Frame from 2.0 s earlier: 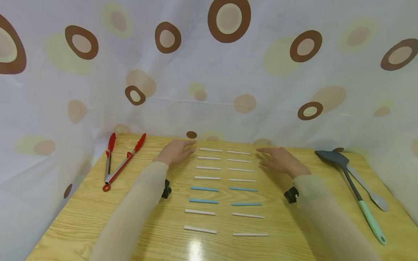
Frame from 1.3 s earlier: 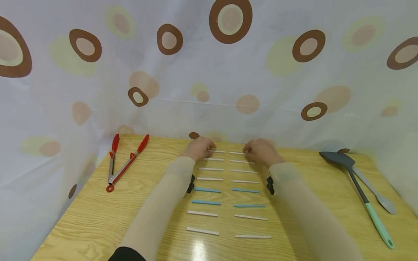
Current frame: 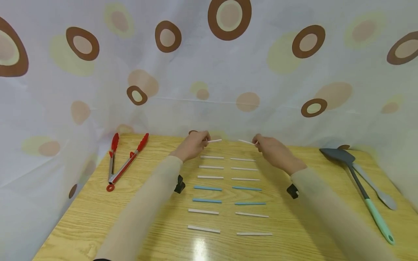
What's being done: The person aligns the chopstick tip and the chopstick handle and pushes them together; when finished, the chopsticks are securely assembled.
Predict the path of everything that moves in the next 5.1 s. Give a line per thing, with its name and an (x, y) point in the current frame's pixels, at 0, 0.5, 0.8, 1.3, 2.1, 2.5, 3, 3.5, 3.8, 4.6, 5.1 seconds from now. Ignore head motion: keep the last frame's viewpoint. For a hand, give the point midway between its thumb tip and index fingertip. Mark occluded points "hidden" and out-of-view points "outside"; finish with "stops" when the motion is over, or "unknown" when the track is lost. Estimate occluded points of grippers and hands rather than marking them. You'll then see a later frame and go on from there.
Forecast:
white chopstick handle: (212, 141) (212, 148) (216, 150) (222, 151) (226, 154) (223, 156) (219, 155) (219, 158) (216, 161) (160, 168) (146, 181)
white chopstick tip: (248, 142) (257, 151) (257, 150) (253, 153) (255, 154) (252, 155) (249, 155) (247, 155) (240, 156) (172, 151) (156, 159)
left hand: (214, 142) (215, 149) (219, 151) (224, 153) (226, 155) (228, 156) (227, 157) (223, 160) (219, 163) (168, 171) (156, 179)
right hand: (259, 145) (266, 152) (266, 153) (262, 154) (261, 156) (261, 157) (258, 157) (252, 156) (246, 155) (250, 157) (250, 158)

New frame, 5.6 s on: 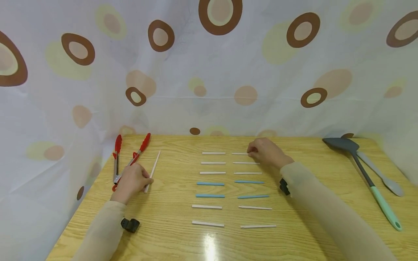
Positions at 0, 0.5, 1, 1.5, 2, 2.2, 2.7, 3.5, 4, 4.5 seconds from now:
white chopstick handle: (214, 153) (214, 153) (214, 153) (214, 153) (214, 153) (214, 153) (213, 153) (213, 138) (214, 144) (215, 150)
white chopstick tip: (243, 153) (243, 153) (242, 150) (241, 147) (242, 148) (243, 146) (244, 146) (245, 141) (245, 145) (241, 150)
left hand: (159, 179) (159, 178) (193, 159) (215, 151) (218, 154) (219, 154) (216, 152) (215, 139) (216, 145) (218, 150)
right hand: (251, 154) (252, 153) (252, 151) (250, 148) (251, 148) (252, 148) (253, 148) (256, 141) (257, 146) (254, 151)

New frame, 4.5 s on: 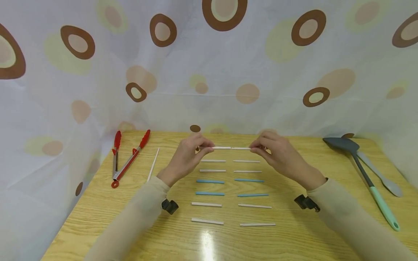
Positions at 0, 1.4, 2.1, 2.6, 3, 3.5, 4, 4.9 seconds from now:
white chopstick handle: (217, 148) (220, 151) (220, 155) (207, 158) (172, 171) (158, 178) stops
white chopstick tip: (244, 149) (247, 150) (243, 152) (225, 142) (180, 146) (165, 155) (164, 156) (162, 157)
left hand: (219, 148) (222, 151) (220, 156) (208, 164) (178, 173) (165, 176) (165, 178) (167, 172)
right hand: (255, 150) (255, 151) (252, 152) (249, 147) (249, 154) (251, 158) stops

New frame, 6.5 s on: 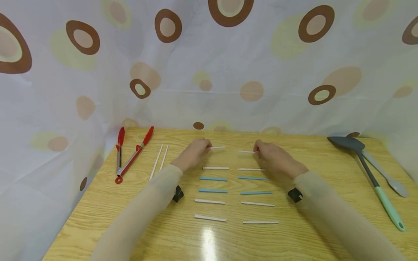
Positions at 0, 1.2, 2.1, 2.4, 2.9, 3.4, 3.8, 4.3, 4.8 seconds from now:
white chopstick handle: (214, 148) (220, 136) (221, 138) (222, 139) (220, 139) (220, 139) (222, 144) (222, 149) (195, 155)
white chopstick tip: (248, 152) (250, 136) (252, 137) (251, 138) (250, 138) (250, 139) (248, 141) (246, 141) (204, 137)
left hand: (216, 148) (221, 137) (222, 139) (223, 139) (222, 139) (222, 140) (223, 147) (219, 153) (196, 163)
right hand: (259, 152) (263, 137) (261, 139) (261, 139) (259, 140) (259, 141) (256, 142) (251, 142) (253, 153)

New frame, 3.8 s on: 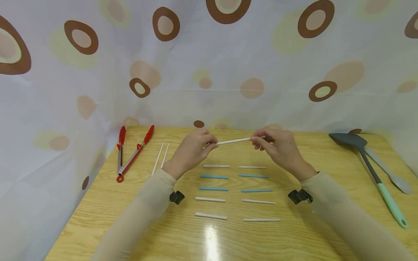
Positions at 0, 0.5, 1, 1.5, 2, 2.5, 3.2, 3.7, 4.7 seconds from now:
white chopstick handle: (221, 143) (222, 150) (194, 155) (176, 170) (171, 174) stops
white chopstick tip: (248, 139) (246, 140) (204, 135) (184, 148) (179, 151) (175, 153) stops
left hand: (223, 145) (219, 151) (196, 161) (183, 166) (179, 170) (178, 171) (178, 171) (190, 163) (221, 165)
right hand: (256, 140) (251, 140) (253, 151) (256, 160) (257, 164) stops

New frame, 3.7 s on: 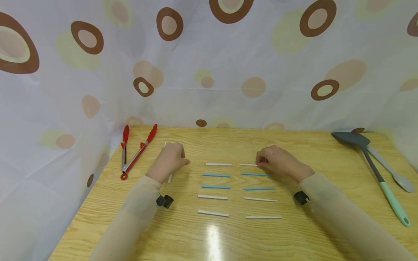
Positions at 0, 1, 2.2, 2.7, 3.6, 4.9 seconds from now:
white chopstick handle: (219, 165) (220, 165) (215, 140) (219, 137) stops
white chopstick tip: (251, 165) (251, 165) (254, 144) (252, 136) (250, 139) (249, 139)
left hand: (193, 161) (224, 163) (221, 140) stops
right hand: (260, 164) (260, 164) (263, 144) (264, 139) (260, 142) (260, 142)

